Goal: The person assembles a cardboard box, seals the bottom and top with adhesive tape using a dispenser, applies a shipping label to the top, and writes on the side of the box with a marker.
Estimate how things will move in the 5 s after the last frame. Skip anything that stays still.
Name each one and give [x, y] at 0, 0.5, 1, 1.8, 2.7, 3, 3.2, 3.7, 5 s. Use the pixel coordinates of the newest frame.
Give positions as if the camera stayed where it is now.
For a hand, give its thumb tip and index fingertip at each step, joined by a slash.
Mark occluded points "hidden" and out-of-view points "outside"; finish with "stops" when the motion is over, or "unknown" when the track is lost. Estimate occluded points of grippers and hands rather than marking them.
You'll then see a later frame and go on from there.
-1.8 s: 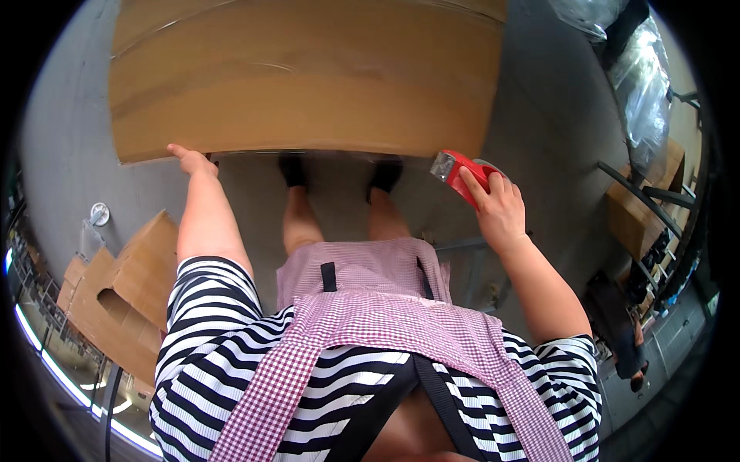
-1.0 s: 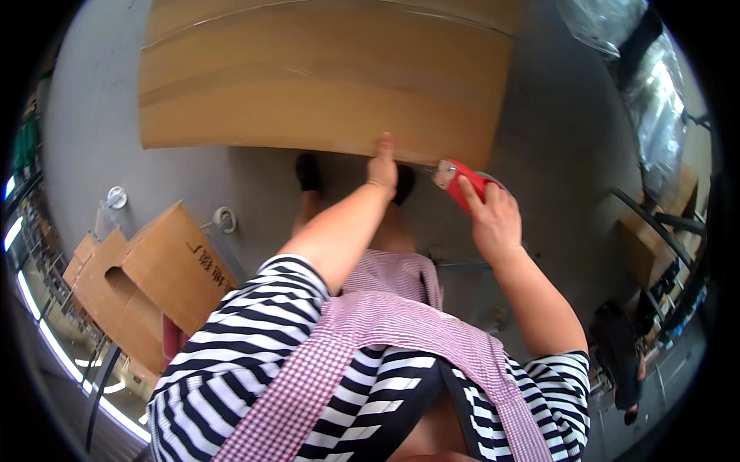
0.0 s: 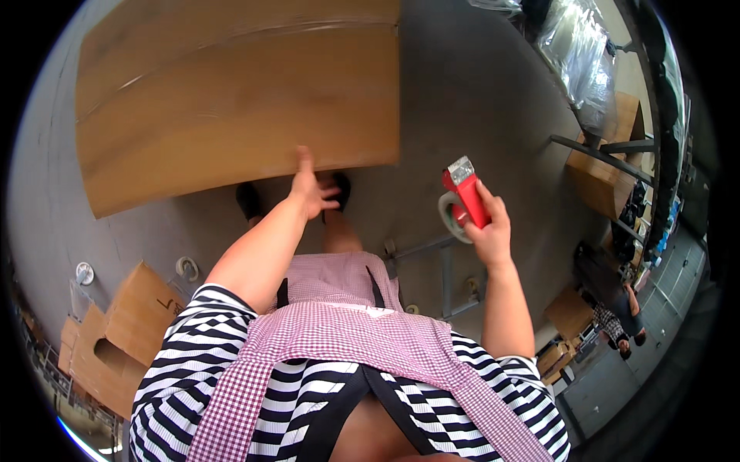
red tape dispenser with tape roll: [464, 199] [363, 241] [374, 168] [435, 146] [429, 153] [432, 183] [416, 201] [436, 191] [331, 211]
left hand: [302, 148]/[323, 174] [316, 166]/[343, 201] [375, 100]/[370, 105] outside [421, 87]/[428, 77] [427, 92]/[432, 83] [425, 97]/[430, 89] [448, 105]/[437, 152] outside
right hand: [470, 219]/[479, 183] [381, 277]/[378, 231] [362, 220]/[401, 160] [434, 177]/[450, 142] [428, 185]/[443, 150] [431, 215]/[444, 180] [422, 221]/[421, 208] [422, 228]/[461, 192] [321, 242]/[342, 202]

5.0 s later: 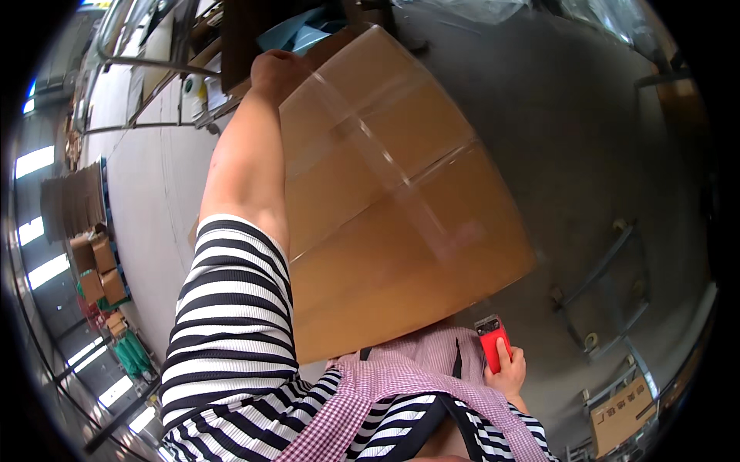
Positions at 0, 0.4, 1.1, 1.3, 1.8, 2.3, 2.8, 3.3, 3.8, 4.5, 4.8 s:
red tape dispenser with tape roll: [494, 343] [489, 326] [495, 325] [497, 329] [489, 313] [451, 377] [372, 437] [357, 415] [306, 337] [371, 332] [365, 318]
left hand: [296, 63]/[294, 64] [293, 74]/[296, 79] [305, 77]/[300, 72] [309, 76]/[302, 73] [311, 86]/[308, 75] [376, 312]/[394, 309] [341, 412]/[365, 408] [337, 395]/[345, 394] [283, 304]/[286, 303] [216, 174]/[216, 171] [216, 174]/[221, 177]
right hand: [491, 364]/[499, 339] [487, 336]/[495, 315] [491, 343]/[500, 325] [494, 348]/[503, 329] [489, 333]/[496, 308] [449, 400]/[462, 382] [378, 444]/[372, 452] [365, 425]/[358, 426] [322, 358]/[310, 341] [378, 351]/[374, 330] [369, 333]/[366, 313]

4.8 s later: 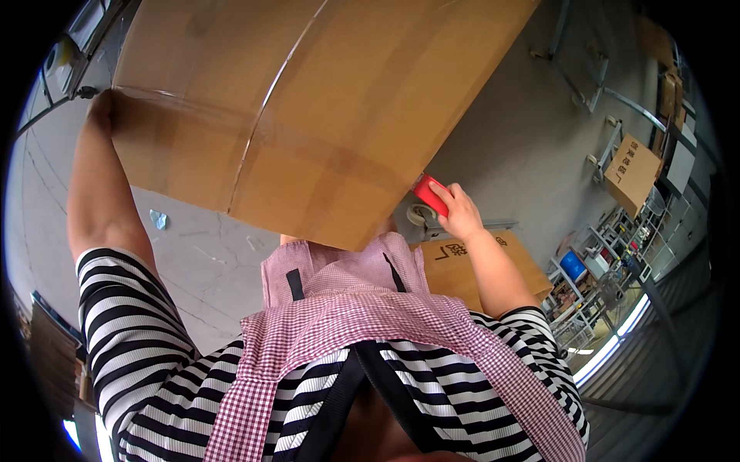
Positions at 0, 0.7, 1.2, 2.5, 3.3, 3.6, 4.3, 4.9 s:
large brown cardboard box: [301, 98] [301, 98] [301, 98] [301, 98] [301, 98] [301, 98] [301, 98] [354, 34]
red tape dispenser with tape roll: [431, 194] [444, 264] [402, 300] [381, 267] [383, 270] [393, 268] [440, 261] [430, 220]
left hand: [111, 90]/[120, 92] [326, 203]/[351, 217] [373, 267]/[379, 276] [96, 168]/[100, 169] [308, 220]/[297, 206] [318, 223]/[306, 207] [194, 192]/[157, 219] [165, 124]/[135, 141]
right hand: [443, 215]/[433, 186] [449, 286]/[463, 260] [414, 316]/[418, 309] [391, 284]/[384, 266] [391, 287]/[386, 273] [399, 288]/[396, 268] [445, 272]/[434, 254] [442, 235]/[442, 207]

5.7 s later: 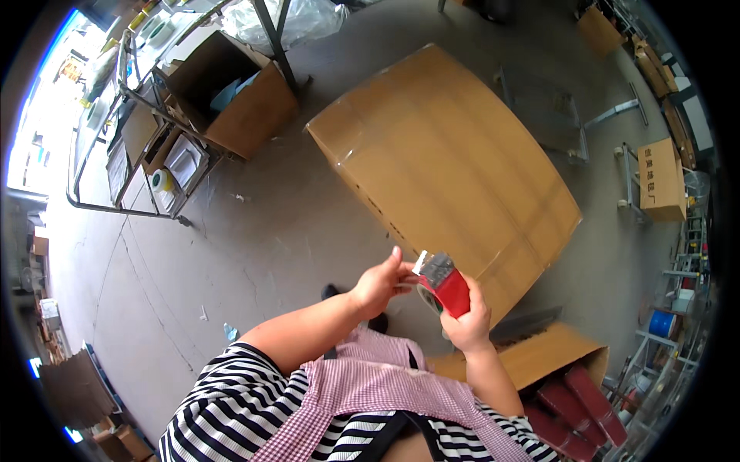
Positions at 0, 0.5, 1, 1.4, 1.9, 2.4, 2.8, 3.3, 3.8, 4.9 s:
red tape dispenser with tape roll: [442, 285] [384, 193] [342, 168] [387, 215] [382, 213] [387, 216] [396, 229] [487, 337] [490, 335] [507, 317]
left hand: [394, 252]/[423, 273] [351, 159]/[377, 172] [318, 136]/[323, 142] [296, 119]/[295, 124] [301, 122]/[286, 121] [353, 168]/[340, 176] [372, 187]/[365, 198] [366, 185]/[359, 193] [359, 180]/[351, 187] [430, 249]/[418, 255]
right hand: [450, 306]/[460, 276] [398, 214]/[402, 176] [352, 194]/[345, 159] [391, 239]/[389, 208] [384, 237]/[386, 205] [390, 239]/[393, 211] [404, 254]/[403, 229] [489, 361]/[491, 333] [496, 353]/[494, 332] [511, 325]/[510, 318]

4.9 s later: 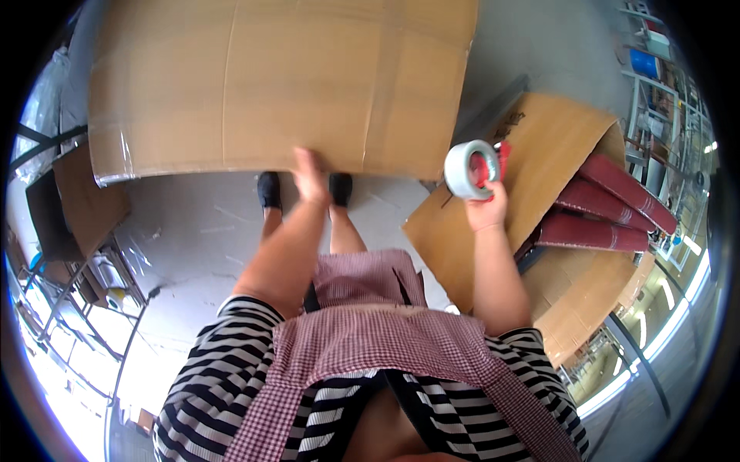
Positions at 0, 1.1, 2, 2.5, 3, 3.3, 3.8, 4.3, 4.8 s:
large brown cardboard box: [277, 81] [277, 81] [277, 81] [277, 81] [277, 81] [277, 81] [277, 81] [243, 46] [229, 19]
red tape dispenser with tape roll: [476, 169] [403, 170] [450, 117] [433, 99] [421, 102] [411, 126] [374, 236] [318, 195] [429, 77]
left hand: [309, 149]/[310, 154] [385, 77]/[397, 120] outside outside outside [411, 5]/[400, 1] outside [97, 60]/[80, 51] [93, 149]/[102, 160]
right hand: [486, 181]/[481, 165] [411, 207]/[435, 164] [455, 133]/[462, 110] [443, 113]/[435, 88] [434, 114]/[418, 90] [428, 140]/[410, 112] [383, 254]/[379, 218] [317, 215]/[342, 192] [430, 82]/[434, 79]

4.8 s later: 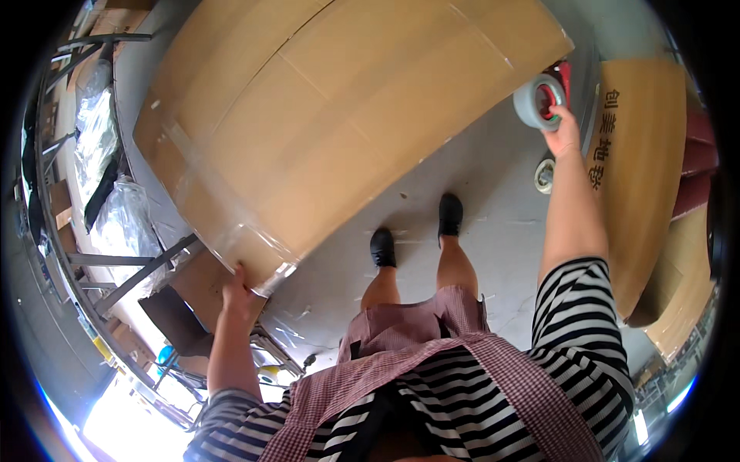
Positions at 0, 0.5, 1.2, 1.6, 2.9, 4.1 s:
large brown cardboard box: [330, 104] [349, 113] [433, 74] [438, 81] [311, 232] [321, 208]
red tape dispenser with tape roll: [545, 97] [524, 156] [498, 276] [484, 259] [477, 182] [426, 313]
left hand: [236, 264]/[248, 268] [342, 268]/[366, 275] [497, 205]/[502, 232] [304, 75]/[268, 57] [331, 333]/[346, 331] [202, 271]/[210, 273]
right hand: [550, 104]/[548, 97] [532, 171]/[532, 145] [496, 294]/[515, 265] [478, 277]/[499, 252] [491, 204]/[487, 172] [427, 331]/[440, 298]

